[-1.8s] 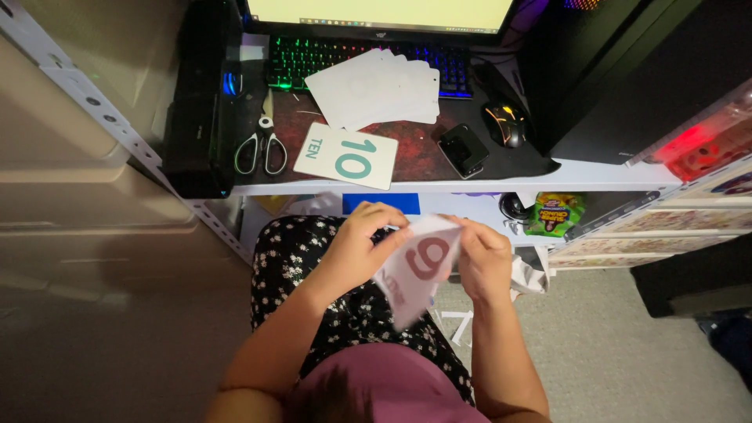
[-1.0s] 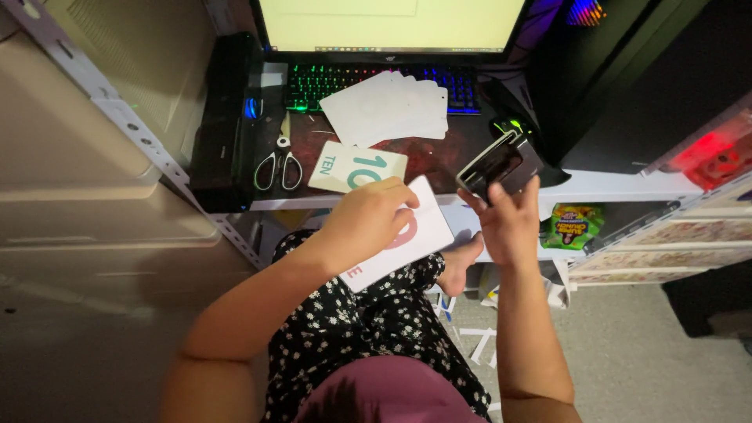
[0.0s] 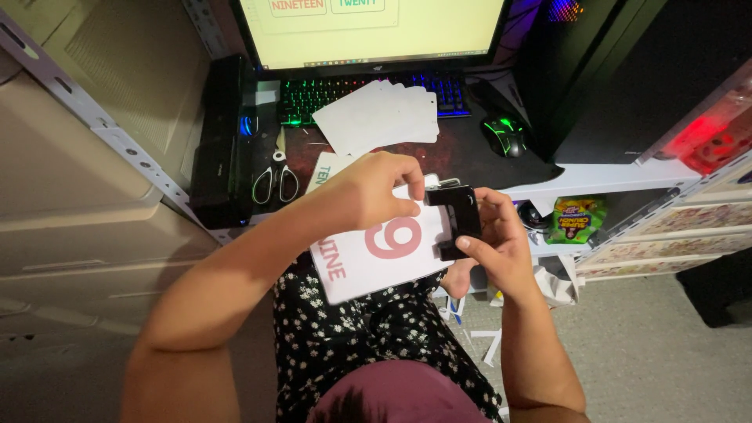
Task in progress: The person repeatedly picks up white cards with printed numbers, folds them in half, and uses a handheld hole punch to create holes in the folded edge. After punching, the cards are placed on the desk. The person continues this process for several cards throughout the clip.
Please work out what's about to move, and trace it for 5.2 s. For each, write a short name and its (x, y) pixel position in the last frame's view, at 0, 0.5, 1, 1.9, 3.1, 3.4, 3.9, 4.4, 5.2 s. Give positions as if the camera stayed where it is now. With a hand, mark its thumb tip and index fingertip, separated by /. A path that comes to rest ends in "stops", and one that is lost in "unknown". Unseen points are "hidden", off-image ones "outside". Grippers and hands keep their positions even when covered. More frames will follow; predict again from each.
white card with red number 9: (385, 240) (397, 250) (439, 198) (492, 178) (524, 176) (522, 178) stops
black hole punch: (455, 219) (460, 217) (501, 191) (576, 146) (628, 131) stops
left hand: (414, 210)/(414, 200) (425, 212)/(420, 199) (475, 226)/(485, 212) (523, 223)/(558, 178) (535, 208)/(599, 171) (551, 208)/(601, 171) (563, 197)/(607, 165) (556, 198)/(613, 164) (527, 212)/(610, 166)
right hand: (460, 239)/(476, 191) (466, 237)/(471, 193) (514, 212)/(523, 157) (623, 176)/(630, 96) (671, 163)/(695, 52) (668, 165)/(696, 53) (668, 159)/(687, 52) stops

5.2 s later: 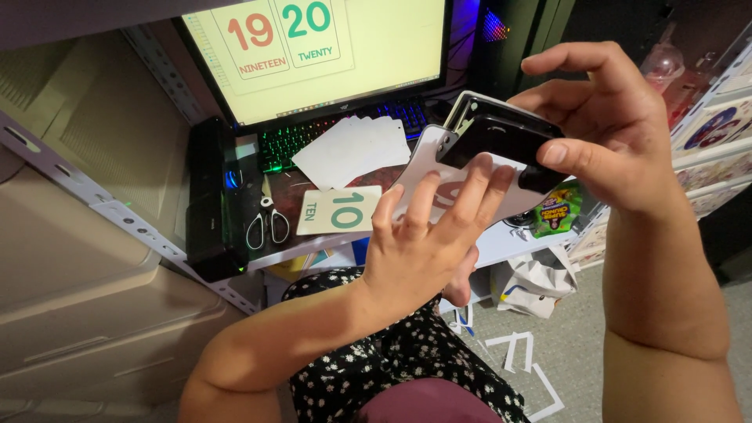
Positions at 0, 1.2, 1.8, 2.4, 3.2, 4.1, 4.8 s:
white card with red number 9: (447, 194) (452, 189) (445, 188) (361, 203) (317, 213) stops
white card with green number 10: (338, 210) (338, 210) (338, 210) (331, 215) (327, 218) (398, 337) (430, 346)
black hole punch: (503, 140) (498, 139) (481, 139) (421, 161) (412, 184) (419, 206) (419, 206)
left hand: (456, 219)/(507, 168) (453, 223)/(501, 165) (469, 238)/(482, 160) (352, 197)/(345, 160) (343, 236)/(343, 191) (407, 323)/(405, 316) (420, 337)/(416, 329)
right hand: (546, 153)/(539, 68) (537, 147)/(529, 75) (505, 130)/(509, 92) (434, 153)/(436, 142) (419, 173)/(425, 170) (402, 345)/(416, 260) (423, 330)/(440, 282)

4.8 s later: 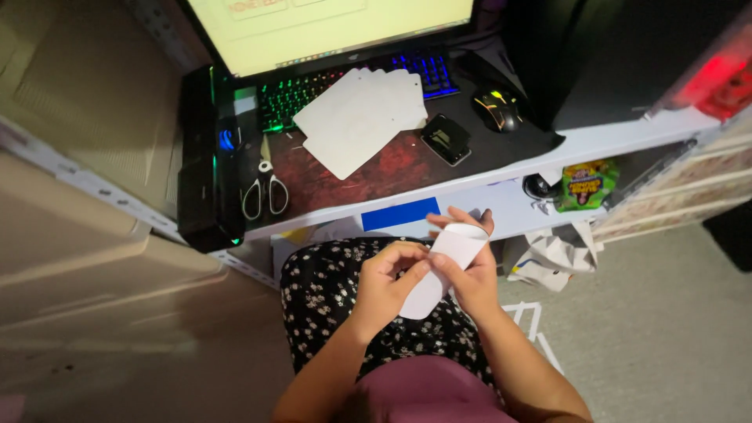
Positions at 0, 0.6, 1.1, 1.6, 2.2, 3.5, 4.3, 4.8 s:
white card with green number 10: (441, 270) (422, 283) (415, 285) (419, 288) (407, 278) (379, 259) (331, 213) (359, 229)
black hole punch: (445, 139) (445, 139) (445, 139) (445, 139) (445, 139) (445, 139) (448, 140) (438, 209)
left hand: (431, 263)/(427, 256) (416, 247)/(414, 232) (406, 250)/(406, 238) (408, 253)/(409, 242) (400, 251)/(401, 241) (364, 246)/(356, 224) (307, 220)/(274, 192) (332, 232)/(330, 214)
right hand: (434, 256)/(456, 211) (428, 260)/(432, 239) (425, 260)/(430, 239) (436, 253)/(432, 240) (440, 244)/(433, 236) (410, 230)/(411, 232) (456, 134)/(456, 136) (449, 196)/(449, 176)

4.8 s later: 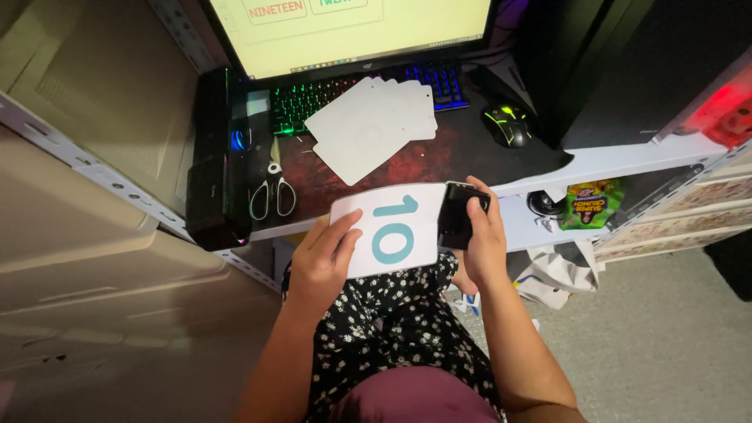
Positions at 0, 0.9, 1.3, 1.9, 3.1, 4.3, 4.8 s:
white card with green number 10: (388, 229) (412, 233) (414, 235) (417, 236) (423, 238) (431, 268) (446, 247)
black hole punch: (462, 215) (476, 230) (480, 231) (483, 232) (489, 233) (496, 239) (514, 219)
left hand: (361, 231)/(361, 212) (389, 230)/(398, 211) (387, 237)/(391, 217) (393, 242)/(395, 222) (397, 243)/(400, 232) (433, 275)/(445, 259) (449, 256)/(464, 236)
right hand: (475, 203)/(474, 183) (473, 217)/(472, 195) (477, 216)/(475, 196) (477, 220)/(479, 199) (482, 216)/(481, 197) (452, 227)/(418, 186) (465, 210)/(435, 165)

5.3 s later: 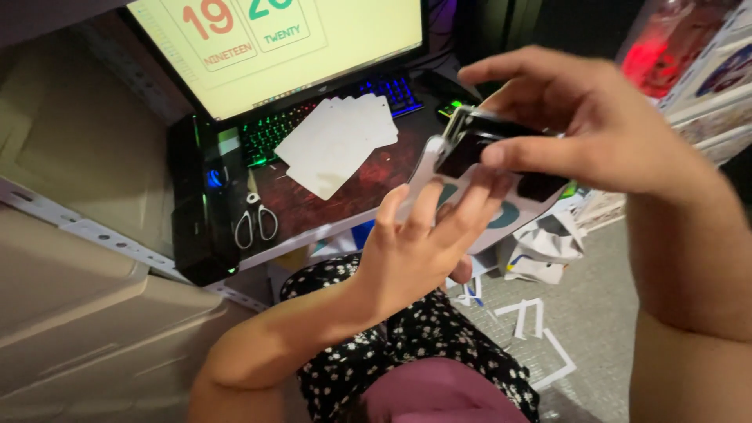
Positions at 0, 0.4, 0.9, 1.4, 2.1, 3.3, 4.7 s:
white card with green number 10: (476, 200) (518, 185) (519, 182) (514, 185) (512, 184) (490, 184) (312, 155)
black hole punch: (499, 153) (565, 120) (567, 119) (568, 118) (567, 119) (534, 123) (403, 154)
left hand: (477, 209)/(498, 177) (550, 183)/(557, 147) (549, 178)/(557, 142) (547, 177)/(554, 142) (545, 174)/(553, 141) (498, 172)/(510, 152) (339, 172)/(323, 145)
right hand: (490, 161)/(465, 81) (563, 117)/(535, 29) (564, 120)/(538, 28) (559, 121)/(533, 28) (557, 121)/(525, 27) (528, 130)/(502, 47) (404, 141)/(409, 120)

